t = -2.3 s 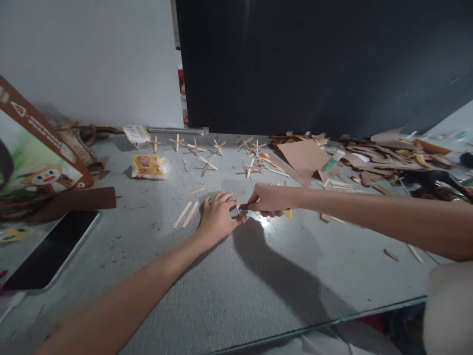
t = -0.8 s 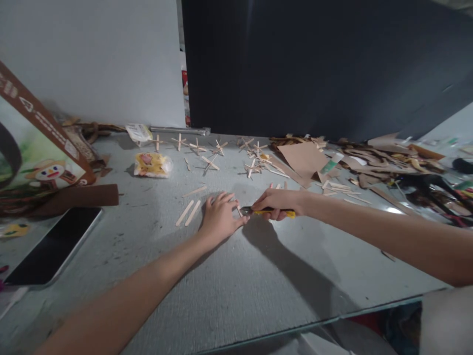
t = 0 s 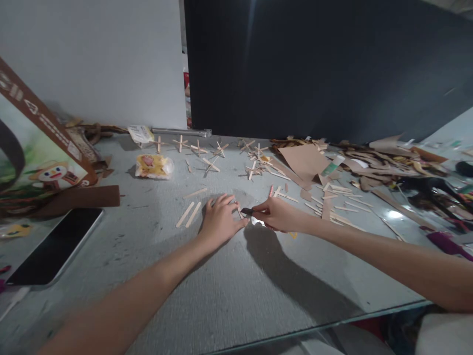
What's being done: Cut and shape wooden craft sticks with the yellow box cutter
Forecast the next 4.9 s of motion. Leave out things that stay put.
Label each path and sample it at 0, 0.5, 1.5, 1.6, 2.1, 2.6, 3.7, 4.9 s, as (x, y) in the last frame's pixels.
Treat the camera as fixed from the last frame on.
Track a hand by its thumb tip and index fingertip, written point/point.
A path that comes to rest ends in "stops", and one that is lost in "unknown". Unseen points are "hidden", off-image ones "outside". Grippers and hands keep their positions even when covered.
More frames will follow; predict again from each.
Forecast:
yellow and black box cutter: (257, 214) (250, 213) (272, 218) (272, 218) (272, 218) (263, 202) (266, 195) (266, 195)
left hand: (246, 220)/(240, 213) (247, 218)/(241, 211) (246, 221)/(241, 211) (247, 221)/(240, 211) (246, 220)/(240, 210) (246, 219)/(241, 203) (244, 219)/(241, 203) (236, 223)/(240, 205)
right hand: (252, 216)/(257, 226) (256, 217)/(256, 222) (251, 215)/(258, 220) (252, 215)/(258, 219) (252, 213)/(256, 219) (260, 201)/(262, 209) (243, 215)/(245, 218) (243, 215)/(241, 222)

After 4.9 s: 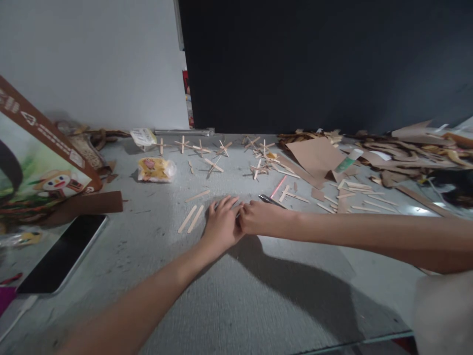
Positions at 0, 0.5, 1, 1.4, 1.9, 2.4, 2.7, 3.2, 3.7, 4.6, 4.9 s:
wooden craft stick: hidden hidden hidden hidden (243, 214) (246, 211) (249, 218) (253, 214) (249, 210) stops
left hand: (241, 227)/(245, 207) (249, 227)/(245, 206) (251, 224)/(244, 207) (251, 224)/(245, 210) (252, 224)/(245, 208) (242, 203)/(241, 199) (247, 210)/(246, 213) (251, 218)/(248, 231) (246, 215)/(244, 224) (254, 213)/(239, 217) (255, 214)/(240, 218)
right hand: (248, 218)/(246, 225) (249, 218)/(250, 228) (252, 214)/(254, 219) (251, 213)/(251, 218) (246, 214)/(247, 217) (245, 206)/(244, 211) (252, 215)/(252, 221) (260, 210)/(256, 216) (253, 204)/(256, 212) stops

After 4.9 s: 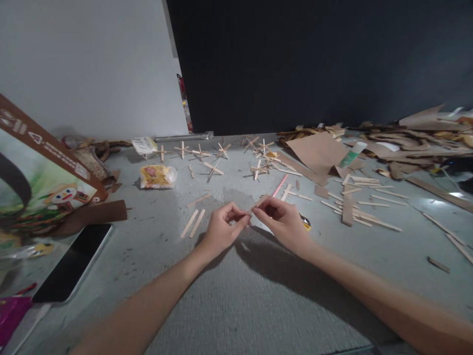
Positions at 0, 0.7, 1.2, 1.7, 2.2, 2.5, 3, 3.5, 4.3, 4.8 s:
yellow and black box cutter: (304, 222) (304, 222) (279, 205) (267, 222) (263, 217) (266, 218) (264, 220) (265, 225) (266, 234) (264, 226)
wooden craft stick: (251, 210) (250, 206) (244, 200) (239, 199) (239, 197) (241, 200) stops
left hand: (255, 216)/(240, 221) (254, 213)/(251, 218) (246, 207)/(242, 208) (245, 205)/(237, 208) (244, 204)/(237, 207) (244, 207)/(239, 210) (245, 208)/(241, 210) (242, 210)/(240, 211) stops
right hand: (253, 209)/(256, 216) (255, 205)/(256, 214) (278, 207)/(279, 205) (256, 222)/(253, 209) (260, 223)/(249, 207) (258, 216)/(257, 219) (257, 216)/(265, 229) (256, 218)/(266, 232) (250, 216)/(253, 227) (251, 220)/(260, 232)

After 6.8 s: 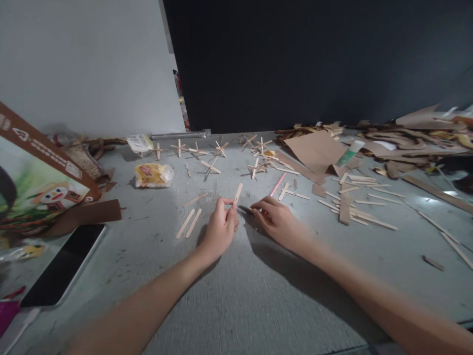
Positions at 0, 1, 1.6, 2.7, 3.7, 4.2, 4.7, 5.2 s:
yellow and black box cutter: (259, 216) (263, 215) (263, 215) hidden (266, 207) (269, 205) (261, 209) (261, 213)
wooden craft stick: (236, 199) (244, 212) (247, 204) (243, 205) (233, 196) (231, 196) (234, 197) (236, 198)
left hand: (239, 204)/(234, 209) (248, 215)/(247, 217) (244, 217)/(245, 213) (244, 207)/(241, 214) (234, 204)/(231, 206) stops
right hand: (254, 209)/(253, 215) (252, 211)/(248, 216) (248, 209)/(247, 215) (248, 207)/(246, 213) (262, 205)/(259, 212) (260, 212)/(270, 202) (262, 210)/(253, 211) (260, 214)/(251, 219)

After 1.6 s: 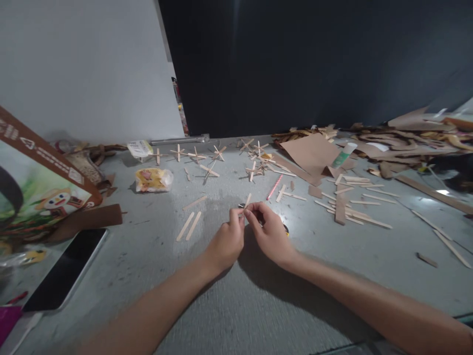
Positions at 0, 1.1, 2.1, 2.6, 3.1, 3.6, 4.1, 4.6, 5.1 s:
yellow and black box cutter: (285, 229) hidden (264, 209) (266, 206) (258, 210) (258, 213) stops
wooden craft stick: (245, 206) (241, 207) (231, 199) (229, 199) (233, 199) stops
left hand: (242, 219)/(244, 215) (242, 209)/(239, 216) (233, 206)/(229, 208) (232, 206)/(229, 208) (232, 206)/(231, 210) (232, 206)/(232, 210) (230, 205)/(230, 209) (229, 207)/(228, 213) (229, 208)/(228, 214)
right hand: (246, 211)/(245, 217) (245, 209)/(244, 214) (259, 207)/(257, 214) (257, 214)/(267, 203) (259, 211)/(250, 212) (257, 215)/(249, 221) (255, 213)/(257, 230) (257, 214)/(247, 217) (255, 216)/(251, 226)

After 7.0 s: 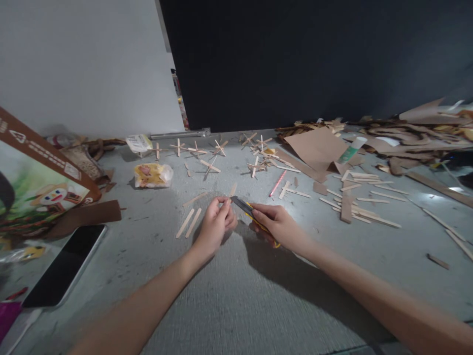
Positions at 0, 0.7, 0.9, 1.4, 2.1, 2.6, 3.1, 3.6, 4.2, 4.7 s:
yellow and black box cutter: (255, 218) (266, 207) (264, 208) (260, 209) (250, 218) (259, 210) (265, 204) (277, 192) stops
wooden craft stick: (231, 195) (245, 208) (245, 211) (245, 212) (229, 196) (236, 196) (242, 199) (254, 200) (255, 198) (251, 194)
wooden craft stick: (185, 223) (185, 223) (185, 223) (185, 223) (185, 223) (185, 223) (185, 223) (183, 226) (181, 229) (239, 203)
left hand: (234, 197)/(229, 206) (247, 215)/(246, 214) (248, 216)/(247, 215) (247, 217)/(246, 218) (234, 199)/(228, 205) (237, 203)/(232, 209) (240, 203)/(237, 212) unknown
right hand: (247, 212)/(242, 220) (250, 212)/(252, 213) (250, 211)/(250, 212) (247, 209)/(252, 216) (241, 219)/(241, 222) (247, 212)/(251, 220) (250, 204)/(259, 215) (261, 195)/(267, 201) (263, 196)/(268, 200) (263, 192)/(264, 200)

